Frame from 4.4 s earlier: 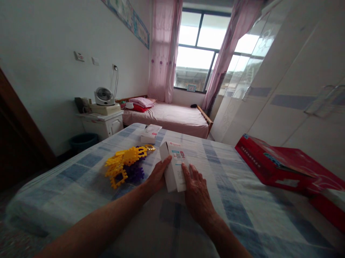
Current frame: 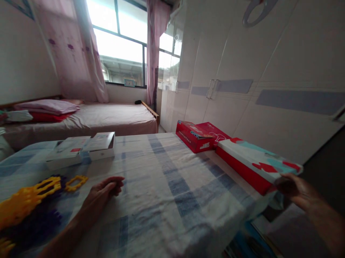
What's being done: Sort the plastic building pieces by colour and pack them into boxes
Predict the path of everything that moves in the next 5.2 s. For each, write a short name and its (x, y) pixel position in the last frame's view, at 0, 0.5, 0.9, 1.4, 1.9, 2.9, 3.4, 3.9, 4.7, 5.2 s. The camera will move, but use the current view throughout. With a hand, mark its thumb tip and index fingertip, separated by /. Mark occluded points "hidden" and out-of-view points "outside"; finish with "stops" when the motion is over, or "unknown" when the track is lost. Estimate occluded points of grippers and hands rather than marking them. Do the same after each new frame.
red shoebox base: hidden (251, 192) (225, 200) (179, 213) (179, 195) (179, 195) (165, 193) (142, 191) (40, 184) (51, 185)
white patterned shoebox lid: hidden (259, 176) (230, 178) (182, 182) (152, 133) (115, 152) stops
bunch of green building pieces: hidden hidden hidden hidden (181, 193) (181, 193) (169, 184) (157, 173) (64, 190) (69, 207)
left hand: (121, 184)/(123, 181) (122, 184)/(124, 181) (123, 183)/(126, 181) (126, 185)/(132, 176) (125, 183)/(132, 178) (126, 184)/(132, 179) (125, 186)/(132, 179) (104, 190)/(115, 194) (74, 201)/(83, 182) (81, 198)/(92, 180)

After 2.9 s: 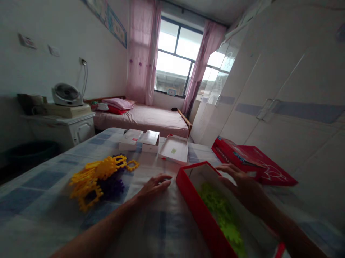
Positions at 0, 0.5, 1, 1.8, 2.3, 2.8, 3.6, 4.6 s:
red shoebox base: (221, 211) (214, 204) (204, 194) (151, 159) (159, 161) (190, 173) (186, 142) (180, 142)
bunch of green building pieces: (222, 215) (213, 199) (204, 183) (131, 167) (128, 181) stops
left hand: (170, 181)/(173, 179) (171, 183)/(173, 179) (160, 180)/(163, 186) (144, 179)/(150, 167) (148, 179)/(156, 168) (166, 183)/(170, 179) (178, 171)/(179, 169) (175, 169)/(177, 169)

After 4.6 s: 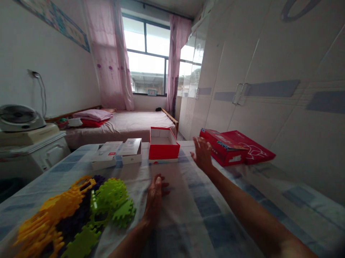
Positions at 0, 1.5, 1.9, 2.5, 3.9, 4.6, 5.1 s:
red shoebox with hinged lid: (222, 148) (238, 198) (250, 213) (145, 193) (101, 200) (116, 198) (164, 186)
bunch of orange building pieces: hidden (230, 196) (235, 192) (172, 165) (123, 203) (119, 202) (119, 202)
left hand: (159, 177)/(163, 176) (171, 183)/(173, 180) (197, 197)/(202, 200) (164, 200)/(170, 188) (142, 190)/(152, 176) (150, 190)/(162, 181) (140, 187)/(157, 176)
right hand: (193, 152)/(194, 139) (290, 176)/(301, 192) unknown

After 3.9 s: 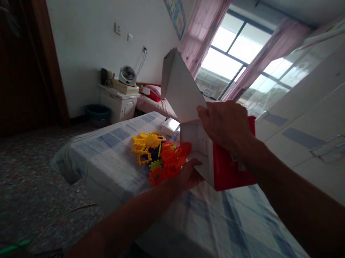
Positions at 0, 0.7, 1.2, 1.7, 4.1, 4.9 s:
red shoebox with hinged lid: (216, 152) (221, 155) (269, 166) hidden (238, 164) (238, 164)
crimson lid with flower outline: (303, 205) (303, 205) (303, 205) (303, 205) (291, 194) (263, 193)
shallow beige box tray: hidden hidden hidden hidden (324, 223) (301, 209)
bunch of teal building pieces: hidden hidden hidden hidden (312, 214) (297, 206)
left hand: (201, 163)/(210, 159) (203, 167)/(213, 167) (203, 160)/(210, 162) (222, 197)/(221, 195) (214, 192)/(215, 191) (214, 192)/(214, 191)
right hand: (201, 108)/(206, 115) (211, 116)/(213, 123) (334, 159)/(300, 152) unknown

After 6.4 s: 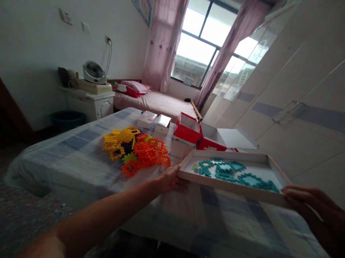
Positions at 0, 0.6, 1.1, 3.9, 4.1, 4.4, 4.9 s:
shallow beige box tray: (234, 176) (181, 125) (171, 122) hidden (259, 160) stops
bunch of teal building pieces: (232, 174) (173, 137) (155, 150) (169, 157) stops
left hand: (180, 165)/(185, 171) (167, 161)/(173, 160) (170, 161)/(176, 162) (208, 181)/(211, 190) (209, 181)/(209, 192) (199, 169)/(200, 168) (125, 136)/(118, 130)

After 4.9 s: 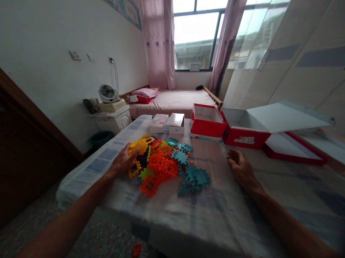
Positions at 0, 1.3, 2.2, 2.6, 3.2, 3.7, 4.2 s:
bunch of green building pieces: (147, 171) (172, 174) (173, 181) (173, 181) (173, 181) (178, 156) (186, 157)
bunch of orange building pieces: (162, 166) (188, 176) (186, 173) (189, 175) (189, 173) (189, 173) (190, 177)
bunch of teal building pieces: (189, 168) (189, 168) (189, 168) (189, 168) (219, 177) (218, 178) (220, 185)
bunch of yellow building pieces: (138, 152) (178, 149) (181, 155) (188, 164) (196, 167) (196, 167) (202, 173)
bunch of purple building pieces: (143, 160) (156, 155) (156, 166) (162, 152) (164, 166) (164, 166) (166, 156)
left hand: (138, 149)/(132, 143) (212, 149)/(212, 144) (172, 137)/(169, 134) (195, 141)/(195, 137) unknown
right hand: (229, 158)/(229, 150) (223, 162)/(220, 153) (215, 163)/(211, 154) (217, 161)/(213, 152) (222, 158)/(218, 151) (223, 157)/(220, 150) (228, 154)/(227, 147)

